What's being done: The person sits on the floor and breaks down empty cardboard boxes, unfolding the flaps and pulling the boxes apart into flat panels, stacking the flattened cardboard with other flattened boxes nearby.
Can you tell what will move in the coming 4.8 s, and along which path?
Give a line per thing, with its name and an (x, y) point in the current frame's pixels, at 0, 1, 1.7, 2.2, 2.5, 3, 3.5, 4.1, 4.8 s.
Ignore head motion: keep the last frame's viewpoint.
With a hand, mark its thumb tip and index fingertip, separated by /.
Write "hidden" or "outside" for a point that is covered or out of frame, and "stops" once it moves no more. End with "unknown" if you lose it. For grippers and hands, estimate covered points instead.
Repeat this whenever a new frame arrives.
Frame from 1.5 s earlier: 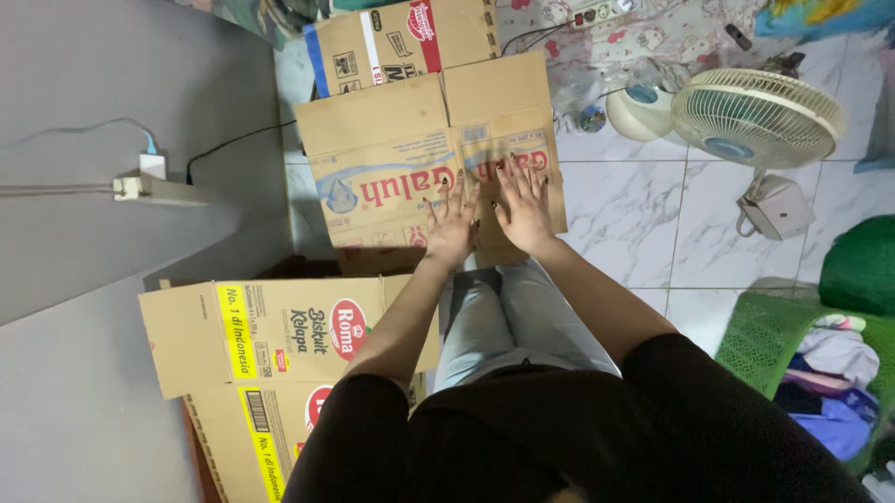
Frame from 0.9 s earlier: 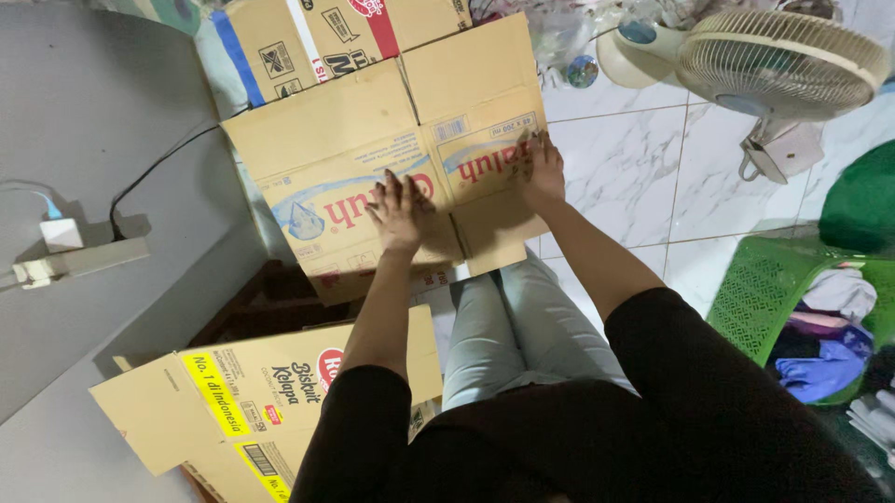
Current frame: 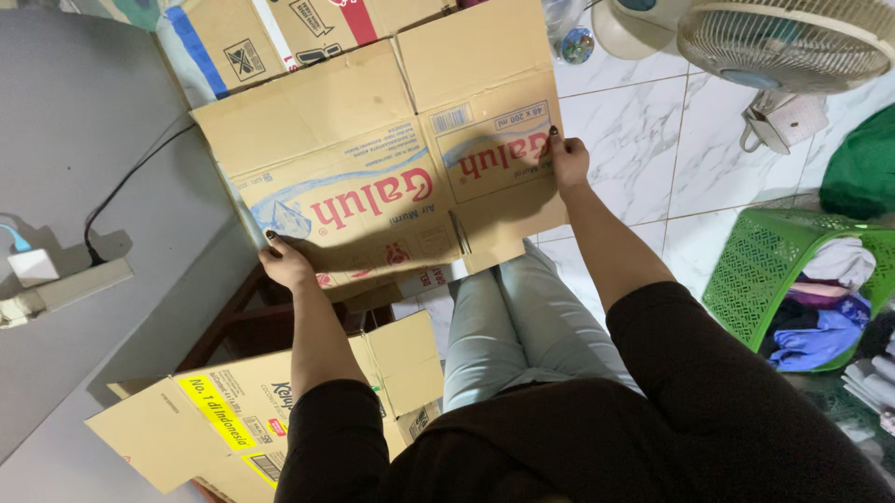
flattened Galuh cardboard box: (389, 156) (427, 159) (449, 176) (309, 339) (302, 425) (311, 470) (300, 458) (307, 440) (311, 429)
flattened Roma biscuit cardboard box: (259, 426) (259, 426) (259, 426) (259, 426) (259, 426) (259, 426) (259, 426) (259, 426) (368, 466)
left hand: (258, 213)/(266, 230) (237, 237)/(245, 240) (217, 364)/(230, 354) outside outside outside outside (366, 501)/outside (375, 488)/(379, 501)
right hand: (546, 108)/(549, 131) (655, 96)/(644, 129) (751, 19)/(714, 24) (440, 88)/(423, 89) (277, 262)/(287, 253) (235, 377)/(256, 361) (242, 395)/(248, 374) (261, 373)/(265, 348) (293, 368)/(273, 332)

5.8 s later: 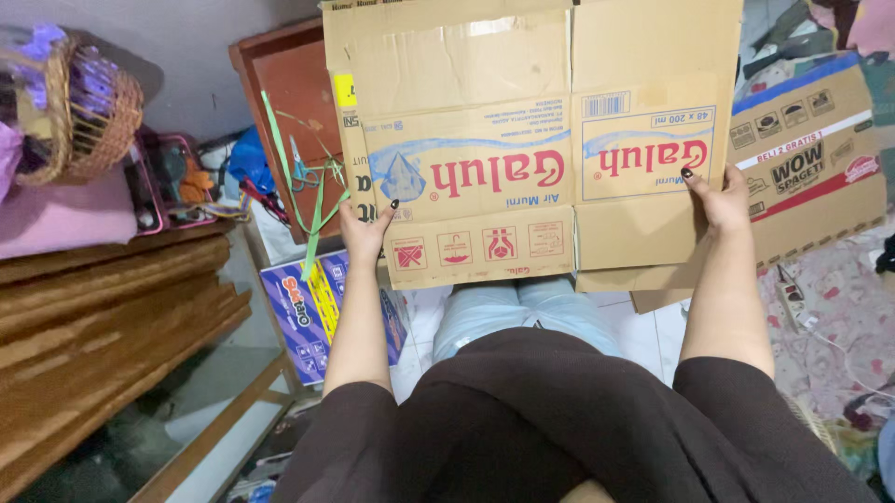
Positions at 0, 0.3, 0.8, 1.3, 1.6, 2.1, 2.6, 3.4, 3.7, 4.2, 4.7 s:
flattened Galuh cardboard box: (543, 147) (569, 150) (621, 172) (655, 186) (675, 184) (743, 229) (762, 276) (799, 255) (775, 245) (744, 230) (749, 225)
flattened Roma biscuit cardboard box: (355, 161) (383, 157) (458, 158) (464, 165) (471, 159) (600, 137) (689, 142) (793, 86) (769, 95) (715, 93) (700, 95)
left hand: (396, 203)/(360, 198) (405, 196)/(367, 185) (445, 181)/(404, 152) (466, 170)/(419, 123) (484, 168)/(405, 101) (579, 172)/(557, 113) (637, 178)/(632, 119) (728, 129)/(737, 83) (727, 135)/(734, 92) (693, 136)/(700, 92) (687, 141)/(699, 87)
right hand: (683, 169)/(701, 149) (705, 204)/(732, 186) (744, 252)/(770, 240) (771, 259)/(796, 248) (789, 265)/(810, 251) (825, 333)/(845, 326) (804, 388)/(818, 390) (795, 366)/(802, 372) (786, 340)/(794, 349) (752, 316)/(751, 327) (736, 298)/(785, 327)

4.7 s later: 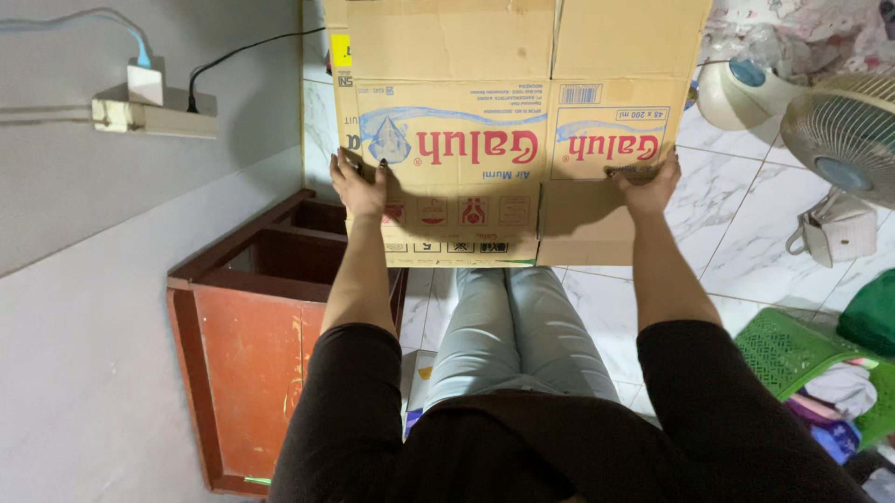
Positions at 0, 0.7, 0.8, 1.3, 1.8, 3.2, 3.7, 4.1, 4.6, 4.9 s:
purple Sukitaro snack box: (421, 380) (421, 380) (421, 380) (421, 380) (421, 380) (421, 380) (454, 369) (443, 354) (449, 358) (462, 367)
left hand: (391, 158)/(332, 136) (456, 239)/(421, 202) (463, 259)/(421, 228) (436, 366)/(380, 380) (435, 455)/(388, 486) (455, 493)/outside (492, 458)/(508, 480) (499, 452)/(514, 465) (511, 470)/(523, 479) (529, 502)/outside
right hand: (608, 163)/(683, 122) (517, 211)/(516, 150) (508, 216)/(498, 157) (433, 346)/(377, 343) (416, 466)/(373, 493) outside (422, 458)/(396, 467) (413, 451)/(406, 445) (405, 459)/(405, 449) (403, 479)/(403, 466)

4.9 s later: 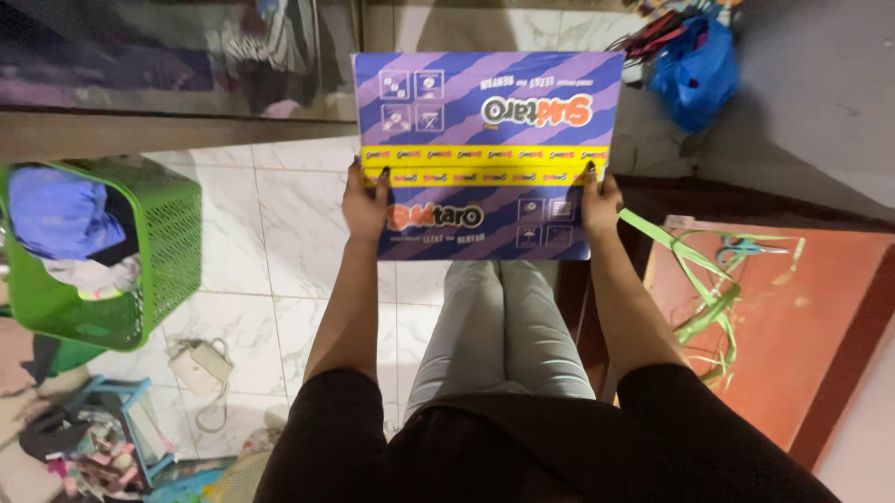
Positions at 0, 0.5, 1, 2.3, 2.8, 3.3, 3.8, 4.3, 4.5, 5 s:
purple Sukitaro snack box: (485, 163) (459, 155) (495, 116) outside outside (750, 479) (731, 456) (733, 463) (740, 446) (780, 463)
left hand: (385, 174)/(362, 154) (318, 165)/(296, 147) (185, 153)/(191, 28) outside outside (864, 434)/outside (849, 416)/(880, 378) (843, 410)/(875, 376) (853, 403)/(882, 371) outside
right hand: (588, 164)/(586, 172) (610, 200)/(615, 192) (702, 264)/(674, 271) outside outside outside outside outside outside outside

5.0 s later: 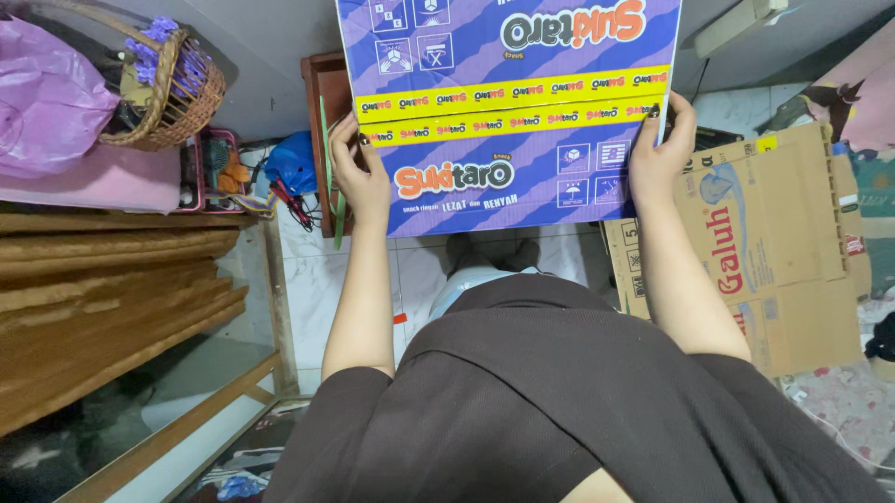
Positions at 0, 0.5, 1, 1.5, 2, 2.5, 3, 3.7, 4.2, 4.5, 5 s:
purple Sukitaro snack box: (510, 109) (523, 94) (533, 86) (510, 107) (490, 135) (492, 134) (488, 104) (488, 84) (461, 85) (454, 87) (468, 86)
left hand: (366, 141)/(356, 123) (369, 141)/(359, 125) (350, 143)/(348, 123) (337, 176)/(354, 176) (464, 233)/(459, 187) (468, 237)/(456, 185) (453, 202)/(455, 182) (463, 194)/(467, 176) (491, 189)/(496, 183) (495, 198)/(494, 186) (501, 200)/(502, 188)
right hand: (658, 116)/(667, 97) (674, 110)/(679, 89) (732, 64)/(708, 64) (697, 171)/(658, 171) (644, 268)/(600, 221) (569, 258)/(552, 191) (508, 194)/(515, 180) (550, 184)/(557, 167) (526, 192)/(533, 183) (538, 195)/(540, 183) (542, 197)/(545, 188)

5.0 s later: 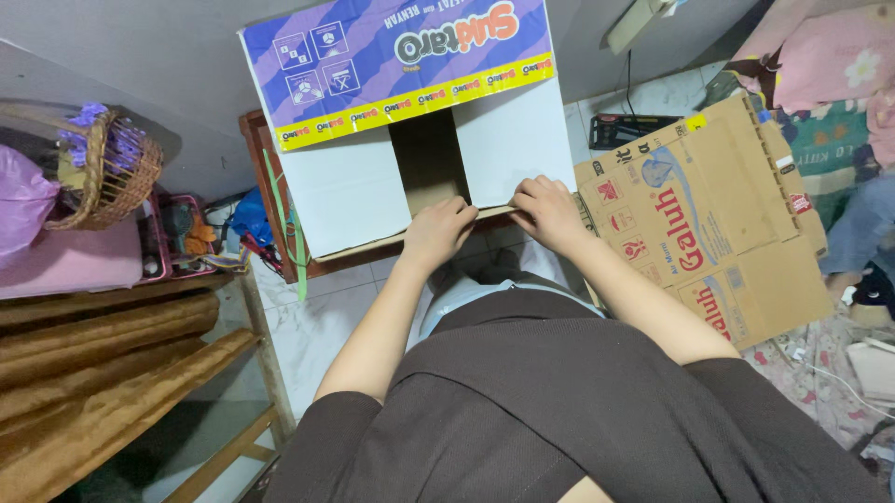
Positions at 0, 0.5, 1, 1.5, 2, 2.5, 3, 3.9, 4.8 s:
purple Sukitaro snack box: (420, 123) (429, 119) (443, 119) (449, 118) (458, 113) (455, 104) (438, 105) (432, 110) (418, 110)
left hand: (472, 226)/(471, 215) (483, 227)/(480, 215) (436, 244)/(431, 231) (436, 240)/(432, 231) (443, 237)/(438, 230) (446, 234)/(441, 227) (467, 230)/(468, 214) (470, 229)/(470, 210) (449, 221)/(455, 208)
right hand: (512, 217)/(513, 208) (505, 225)/(497, 213) (502, 230)/(497, 217) (486, 230)/(477, 220) (486, 229)/(487, 217) (489, 223)/(488, 202) (502, 220)/(507, 209) (507, 218)/(499, 184) (505, 211)/(496, 200)

